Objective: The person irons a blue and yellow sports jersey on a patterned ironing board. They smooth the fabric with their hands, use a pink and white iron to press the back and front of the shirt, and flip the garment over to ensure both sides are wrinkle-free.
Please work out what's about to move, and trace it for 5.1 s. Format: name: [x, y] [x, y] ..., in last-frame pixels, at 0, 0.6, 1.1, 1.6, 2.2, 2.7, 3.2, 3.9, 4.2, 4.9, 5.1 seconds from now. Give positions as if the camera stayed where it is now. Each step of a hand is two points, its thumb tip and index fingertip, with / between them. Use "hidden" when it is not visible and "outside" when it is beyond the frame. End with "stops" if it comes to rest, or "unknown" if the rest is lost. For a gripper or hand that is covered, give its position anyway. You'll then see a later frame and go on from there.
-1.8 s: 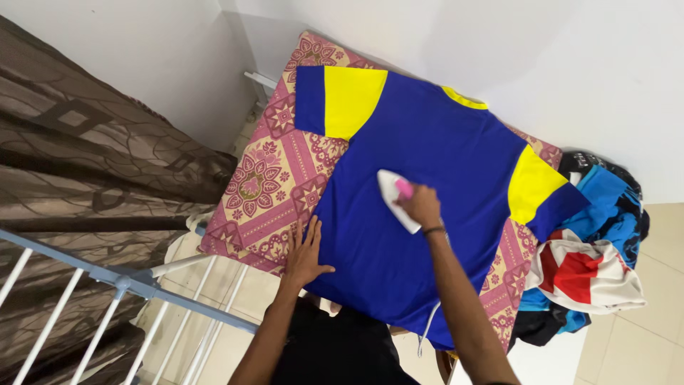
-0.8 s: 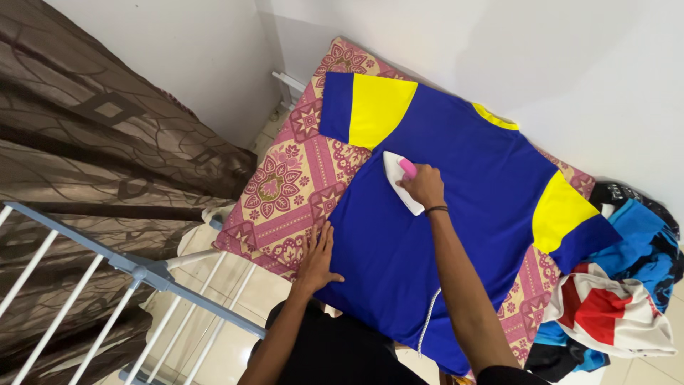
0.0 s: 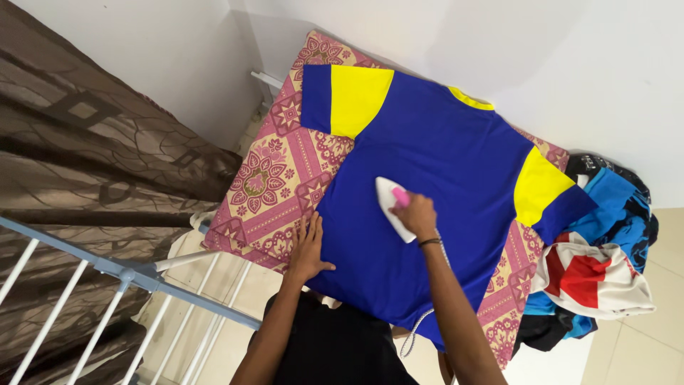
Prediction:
pink and white iron: [397, 206] [353, 262] [343, 245] [389, 240] [413, 229] [423, 212] [409, 222] [439, 158] [424, 165] [412, 136] [408, 150]
left hand: [334, 270]/[318, 216] [330, 271]/[318, 219] [304, 270]/[307, 224] [301, 272]/[305, 225] [334, 258]/[329, 223] [353, 252]/[346, 222] [366, 225]/[362, 202] [364, 215]/[361, 193] stops
right hand: [390, 209]/[401, 194] [352, 269]/[361, 243] [341, 252]/[348, 230] [382, 244]/[392, 227] [405, 232]/[418, 228] [415, 212]/[427, 208] [405, 221]/[416, 215] [431, 156]/[442, 156] [417, 165]/[427, 164] [405, 135]/[416, 132] [404, 148]/[415, 144]

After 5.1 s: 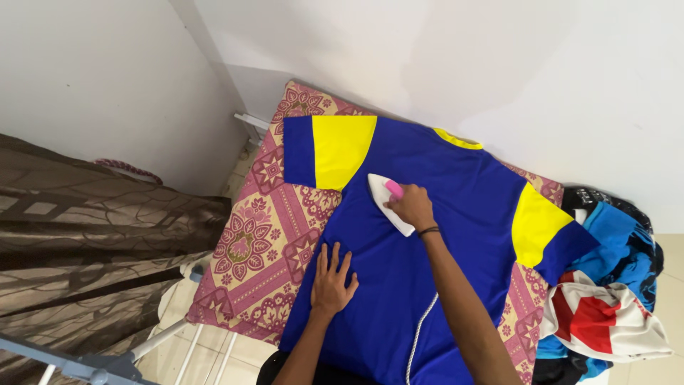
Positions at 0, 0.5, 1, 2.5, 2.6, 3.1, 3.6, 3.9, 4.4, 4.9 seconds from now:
pink and white iron: [391, 201] [422, 187] [430, 185] [468, 249] [472, 247] [443, 300] [474, 293] [499, 285] [499, 293] [483, 302]
left hand: [355, 274]/[348, 252] [353, 273]/[346, 251] [351, 274]/[345, 253] [381, 309]/[376, 287] [380, 312]/[377, 289] [385, 315]/[377, 291] [393, 321]/[387, 298] [410, 338]/[404, 313] stops
right hand: [387, 200]/[398, 194] [415, 187]/[427, 185] [422, 184]/[435, 184] [461, 250]/[470, 237] [464, 248]/[473, 236] [441, 307]/[445, 283] [469, 292]/[481, 280] [489, 279]/[505, 282] [489, 292]/[499, 282] [477, 304]/[486, 288]

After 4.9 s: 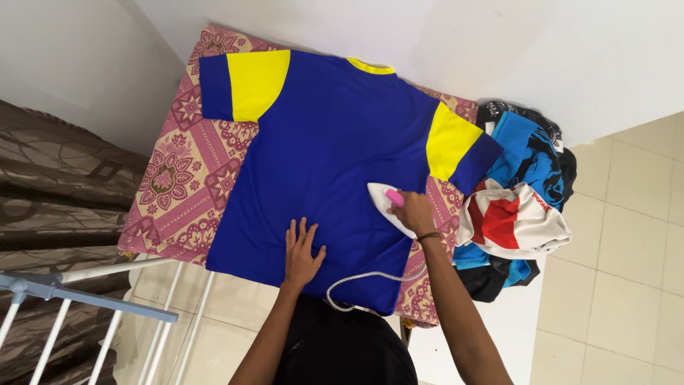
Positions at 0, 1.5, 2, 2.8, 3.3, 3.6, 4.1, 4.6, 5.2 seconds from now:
pink and white iron: [391, 206] [346, 245] [429, 256] [444, 256] [450, 258] stops
left hand: [324, 247]/[315, 223] [313, 255]/[308, 231] [320, 252]/[319, 237] [350, 266]/[354, 252] [348, 253]/[349, 248] [355, 248]/[361, 239] [362, 239]/[365, 234] [357, 241]/[360, 238] [345, 220]/[347, 218]
right hand: [387, 210]/[396, 195] [344, 251]/[353, 230] [426, 270]/[435, 265] [434, 268]/[440, 270] [443, 276]/[471, 278] [418, 251]/[425, 244] [424, 197]/[438, 194] [453, 167]/[461, 166] [419, 161]/[424, 142]

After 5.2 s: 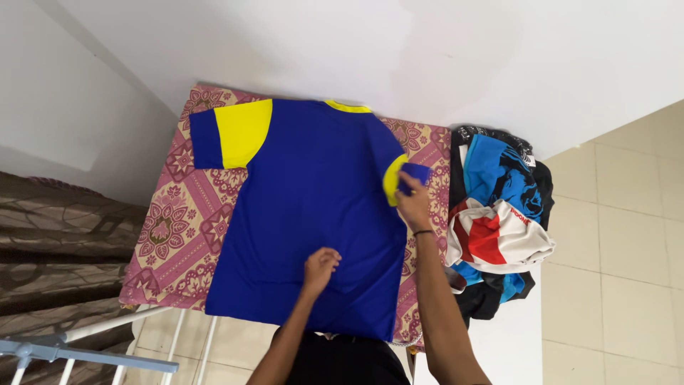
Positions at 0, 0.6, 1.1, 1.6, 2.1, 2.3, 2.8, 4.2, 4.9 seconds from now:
blue and yellow jersey: [318, 217] [290, 232] [273, 242] [269, 251] [267, 247] [270, 251] [284, 247] [319, 211] [321, 213]
left hand: [334, 256]/[337, 254] [306, 228]/[284, 212] [253, 242]/[247, 236] [230, 250]/[216, 241] [235, 252]/[219, 241] [240, 250]/[222, 238] [247, 217]/[242, 203] [320, 271]/[309, 268] [291, 251]/[303, 246]
right hand: [398, 193]/[401, 175] [289, 287]/[282, 283] [308, 245]/[313, 227] [286, 228]/[284, 223] [268, 184]/[287, 158] [288, 173]/[287, 174] [393, 173]/[403, 173] [320, 274]/[324, 270] [335, 260]/[328, 254]

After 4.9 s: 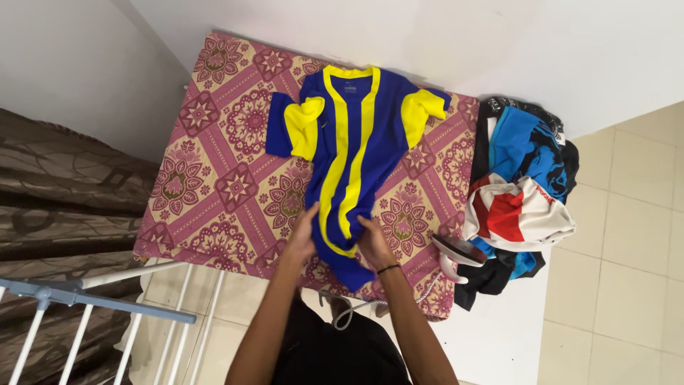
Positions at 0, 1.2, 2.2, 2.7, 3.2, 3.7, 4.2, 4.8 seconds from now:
blue and yellow jersey: [347, 171] [340, 175] [340, 174] [339, 177] [340, 180] [335, 178] [340, 169] [345, 167]
left hand: [319, 204]/[330, 202] [284, 208]/[281, 193] [269, 218]/[262, 197] [263, 235]/[262, 222] [244, 222]/[235, 213] [263, 181]/[255, 169] [288, 115]/[270, 95] [244, 86]/[231, 84]
right hand: [360, 218]/[353, 212] [366, 277]/[373, 279] [378, 248]/[375, 244] [382, 265]/[383, 262] [396, 268]/[414, 271] [381, 241]/[395, 231] [424, 160]/[433, 153] [481, 99]/[476, 105]

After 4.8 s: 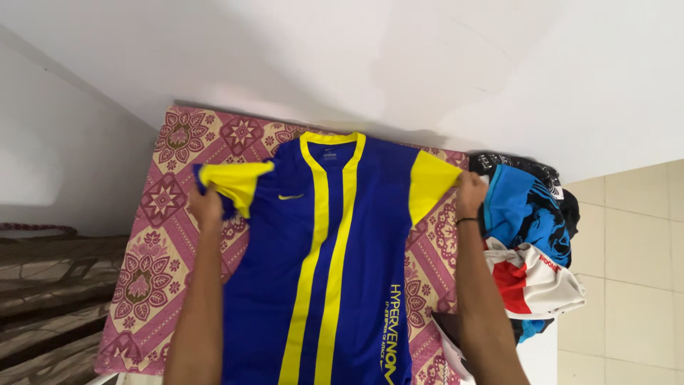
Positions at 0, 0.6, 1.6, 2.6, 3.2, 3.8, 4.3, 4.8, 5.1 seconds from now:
blue and yellow jersey: [326, 257] [323, 255] [321, 237] [316, 241] [316, 248] [318, 256] [322, 247] stops
left hand: [211, 179]/[197, 177] [200, 168]/[186, 171] [274, 134]/[270, 127] [285, 205]/[279, 190] [225, 289]/[207, 282] [214, 332]/[214, 321] [226, 345]/[210, 327] [224, 338]/[209, 328] [211, 326]/[200, 326]
right hand: [464, 170]/[459, 175] [479, 179]/[490, 174] [418, 153]/[422, 153] [362, 222]/[372, 204] [378, 316]/[396, 299] [400, 368]/[399, 368] [390, 375]/[398, 379] [398, 378]/[403, 379] [402, 382]/[403, 384]

